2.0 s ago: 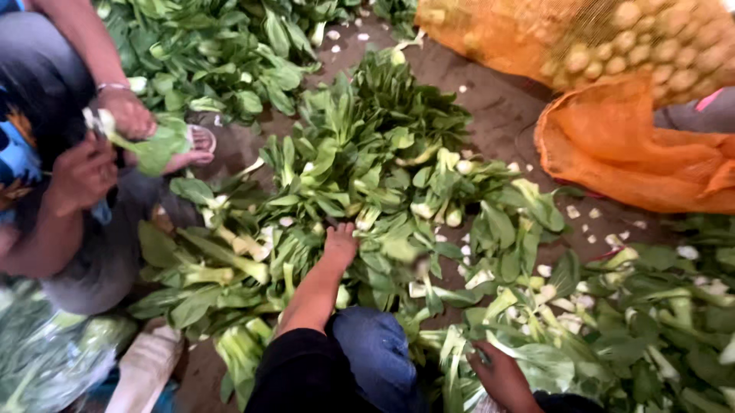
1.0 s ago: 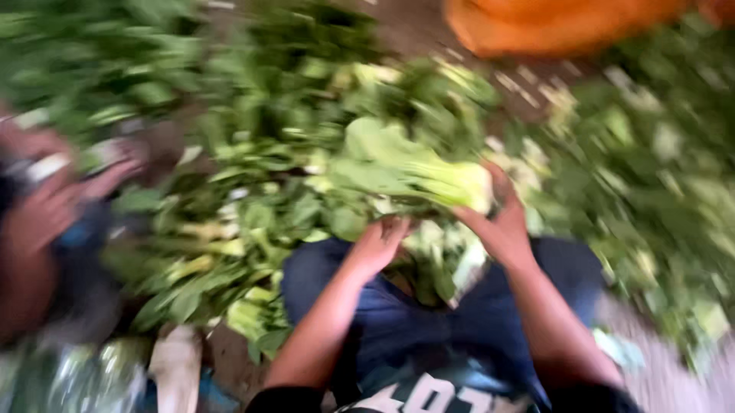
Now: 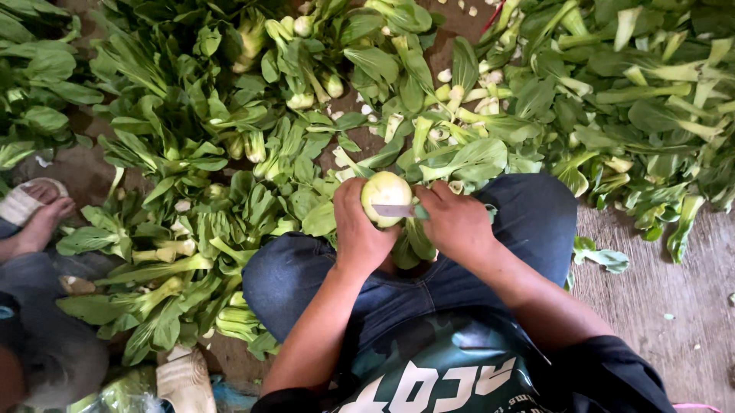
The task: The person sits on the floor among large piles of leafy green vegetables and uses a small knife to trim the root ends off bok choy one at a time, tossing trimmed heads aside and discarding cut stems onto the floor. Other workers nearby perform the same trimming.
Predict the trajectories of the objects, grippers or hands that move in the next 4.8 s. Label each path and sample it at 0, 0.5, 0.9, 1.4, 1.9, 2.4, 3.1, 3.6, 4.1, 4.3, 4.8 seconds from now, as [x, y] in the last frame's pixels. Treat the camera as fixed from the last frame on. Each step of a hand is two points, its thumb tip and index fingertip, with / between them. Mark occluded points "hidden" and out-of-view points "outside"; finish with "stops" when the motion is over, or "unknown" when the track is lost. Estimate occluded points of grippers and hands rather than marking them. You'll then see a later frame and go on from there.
small knife with teal handle: [408, 211] [415, 207] [448, 159] [436, 146] [427, 160] [484, 132] [487, 134] [473, 155] [468, 177] [463, 183] [450, 172]
large bok choy head: [387, 204] [391, 208] [381, 203] [265, 174] [113, 102] hidden hidden hidden hidden hidden hidden
bok choy head: hidden hidden hidden hidden hidden hidden [291, 258] [274, 239] [280, 169] [269, 174] [250, 158]
bok choy head with splayed stalks: hidden hidden hidden hidden hidden hidden [266, 281] [244, 245] [251, 163] [244, 167] [244, 167]
left hand: [396, 217]/[363, 180] [398, 224]/[369, 185] [396, 221]/[359, 181] [207, 176]/[205, 166] [87, 139]/[74, 101] [230, 221]/[216, 208] [318, 295]/[300, 262] [274, 261]/[273, 253] [242, 227]/[248, 217] [253, 224]/[247, 215] [253, 227]/[251, 216]
right hand: [429, 218]/[418, 188] [436, 210]/[429, 189] [456, 174]/[455, 164] [428, 154]/[425, 145] [425, 167]/[425, 158] [478, 146]/[486, 134] [478, 146]/[479, 131] [473, 165]/[469, 151] [475, 186]/[465, 165] [469, 191]/[459, 170] [251, 156]/[259, 126]

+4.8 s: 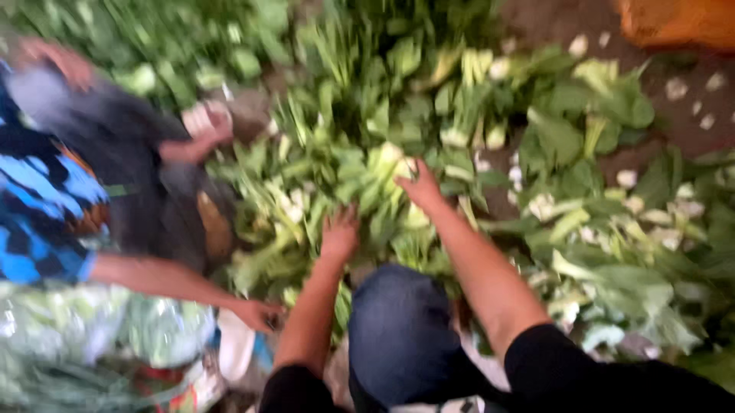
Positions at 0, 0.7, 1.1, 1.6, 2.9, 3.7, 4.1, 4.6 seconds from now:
small knife with teal handle: [596, 314] [587, 295] [569, 302] [611, 289] [608, 272] [567, 278] [537, 301] [558, 284]
bok choy head: [387, 174] [518, 282] [545, 304] [541, 298] hidden hidden hidden hidden
bok choy head with splayed stalks: [376, 175] [380, 184] [380, 184] [380, 184] [380, 184] [432, 188] [510, 281] [522, 299]
left hand: [355, 230]/[358, 219] [521, 309]/[512, 238] [544, 326]/[543, 265] [539, 326]/[540, 270] [397, 65]/[380, 43] [427, 213]/[410, 162] [500, 305]/[504, 250] [507, 321]/[520, 267]
right hand: [390, 174]/[409, 149] [572, 300]/[575, 262] [589, 318]/[588, 281] [597, 301]/[598, 267] [595, 276]/[606, 250] [567, 287]/[570, 251] [557, 321]/[555, 274] [581, 302]/[570, 273]

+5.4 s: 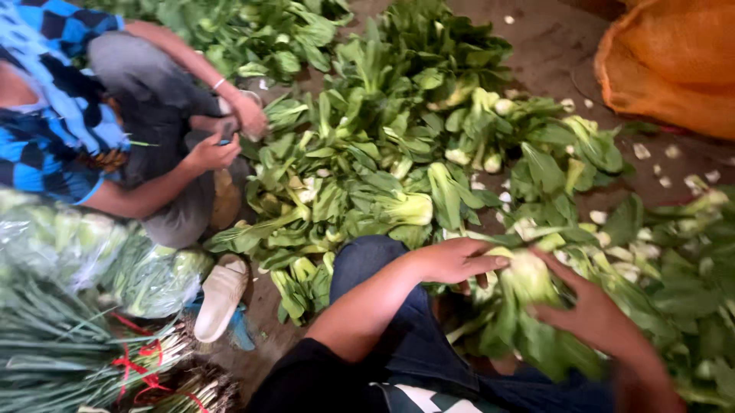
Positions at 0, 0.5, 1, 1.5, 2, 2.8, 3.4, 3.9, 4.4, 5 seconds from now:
small knife with teal handle: [526, 258] [524, 243] [526, 253] [559, 275] [524, 271] [514, 285] [542, 256] [555, 266] [533, 255] [497, 262]
bok choy head with splayed stalks: [523, 298] [495, 284] hidden hidden hidden hidden hidden hidden hidden hidden
slender bok choy head: [446, 193] [446, 193] [446, 193] [445, 198] [482, 230] [498, 274] [468, 294] hidden hidden hidden
large pale bok choy head: [404, 209] [404, 209] [404, 209] [404, 209] [404, 209] [404, 209] [404, 209] [404, 209] [412, 219] [470, 233]
left hand: [500, 257]/[498, 261] [486, 274]/[500, 273] unknown
right hand: [528, 312]/[535, 252] [518, 257]/[513, 255] [515, 259]/[523, 237] [550, 275]/[560, 244] [532, 284]/[534, 245] [529, 302]/[528, 267] [531, 257]/[537, 249] [541, 267]/[543, 248] [531, 259]/[540, 242] [506, 276]/[514, 255]

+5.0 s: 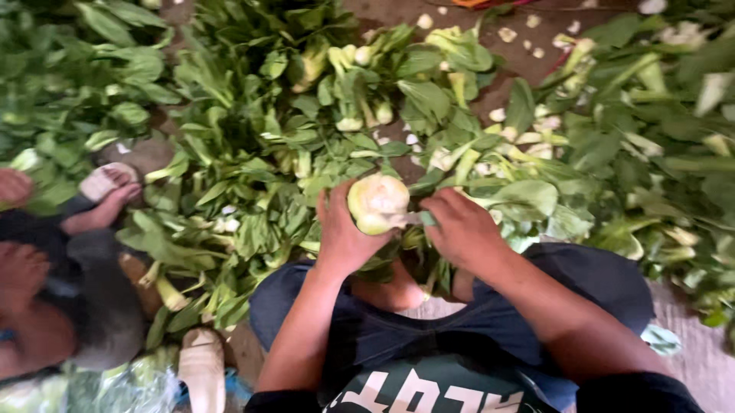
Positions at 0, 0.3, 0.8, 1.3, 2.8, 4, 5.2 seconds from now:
small knife with teal handle: [416, 218] [418, 222] [459, 186] [497, 159] [505, 165] [455, 202] [471, 182]
large pale bok choy head: [377, 206] [395, 214] [398, 209] [393, 223] [434, 200] [435, 203] [414, 211]
left hand: [393, 229]/[353, 179] [408, 234]/[374, 189] [415, 240]/[374, 184] [405, 250]/[383, 188] [436, 197]/[428, 156] [451, 222]/[414, 170] [437, 229]/[423, 177]
right hand: [429, 227]/[427, 205] [432, 229]/[438, 215] [454, 204]/[451, 180] [485, 187]/[490, 146] [474, 184]/[473, 170] [474, 216]/[471, 194] [456, 193]/[447, 174]

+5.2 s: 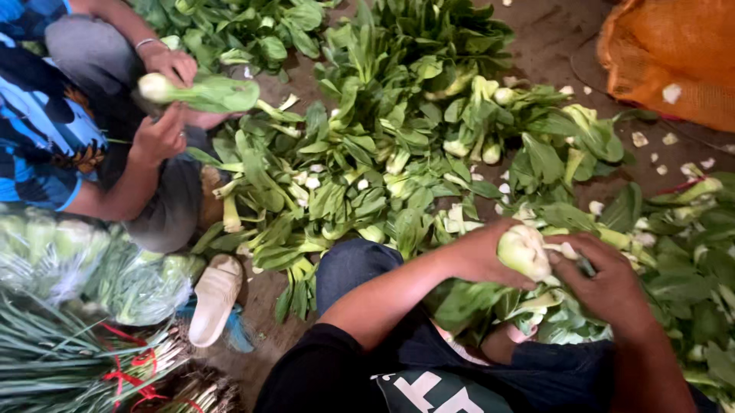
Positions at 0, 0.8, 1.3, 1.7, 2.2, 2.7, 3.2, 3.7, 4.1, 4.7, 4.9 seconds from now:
small knife with teal handle: [577, 259] [539, 251] [541, 249] [542, 246] [544, 242] [553, 241] [573, 251] [549, 271] [532, 275] [559, 262] [552, 262]
large pale bok choy head: [514, 259] [407, 59] hidden hidden hidden hidden hidden hidden hidden hidden hidden
small bok choy head: hidden hidden hidden hidden [514, 236] [514, 225] [510, 221] [506, 250] [507, 266] [493, 264] [504, 262]
left hand: [528, 285]/[529, 232] [360, 61]/[374, 45] [443, 166]/[440, 147] [410, 163]/[421, 158] [495, 232]/[492, 197] [524, 235]/[525, 210] [517, 227]/[512, 202] [506, 258]/[514, 236] [507, 279]/[514, 254] [502, 276]/[504, 244] [510, 279]/[510, 248]
right hand: [556, 262]/[555, 240] [519, 256]/[534, 237] [492, 273]/[498, 263] [478, 280]/[470, 267] [528, 248]/[540, 237] [523, 247]/[527, 239] [562, 244]/[561, 232] [550, 276]/[550, 250] [540, 287]/[538, 258] [527, 270]/[523, 248] [521, 270]/[522, 247]

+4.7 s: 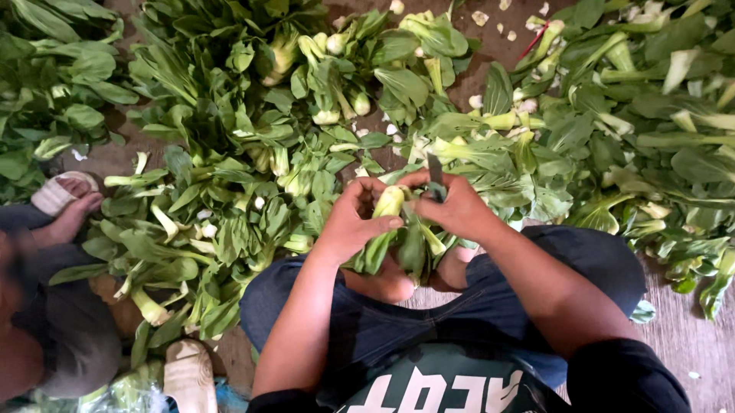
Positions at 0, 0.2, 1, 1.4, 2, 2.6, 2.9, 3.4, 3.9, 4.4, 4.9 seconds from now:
small knife with teal handle: [435, 182] [428, 186] [424, 189] [418, 201] [440, 187] [488, 136] [439, 163] [477, 159] [475, 184] [439, 184] [411, 218]
small bok choy head: [385, 216] [391, 209] [383, 225] [378, 216] [386, 194] [386, 198] [386, 199] hidden hidden hidden hidden
small bok choy head: [279, 162] [279, 162] [279, 162] [279, 162] [279, 162] [279, 162] [279, 162] [279, 162] [279, 162] [263, 144] [384, 210]
left hand: [397, 223]/[386, 192] [405, 221]/[393, 193] [393, 220]/[396, 206] [386, 211]/[392, 196] [398, 209]/[391, 183] [420, 186]/[377, 172] [381, 193]/[383, 186] [245, 125]/[240, 122] [294, 169]/[267, 164] [289, 153]/[250, 144] [396, 224]/[367, 192]
right hand: [413, 205]/[402, 187] [406, 210]/[400, 187] [433, 193]/[430, 165] [421, 206]/[410, 185] [421, 194]/[418, 178] [453, 161]/[457, 138] [426, 185]/[420, 167] [447, 170]/[446, 147] [451, 191]/[448, 164] [428, 192]/[423, 167] [430, 222]/[409, 187]

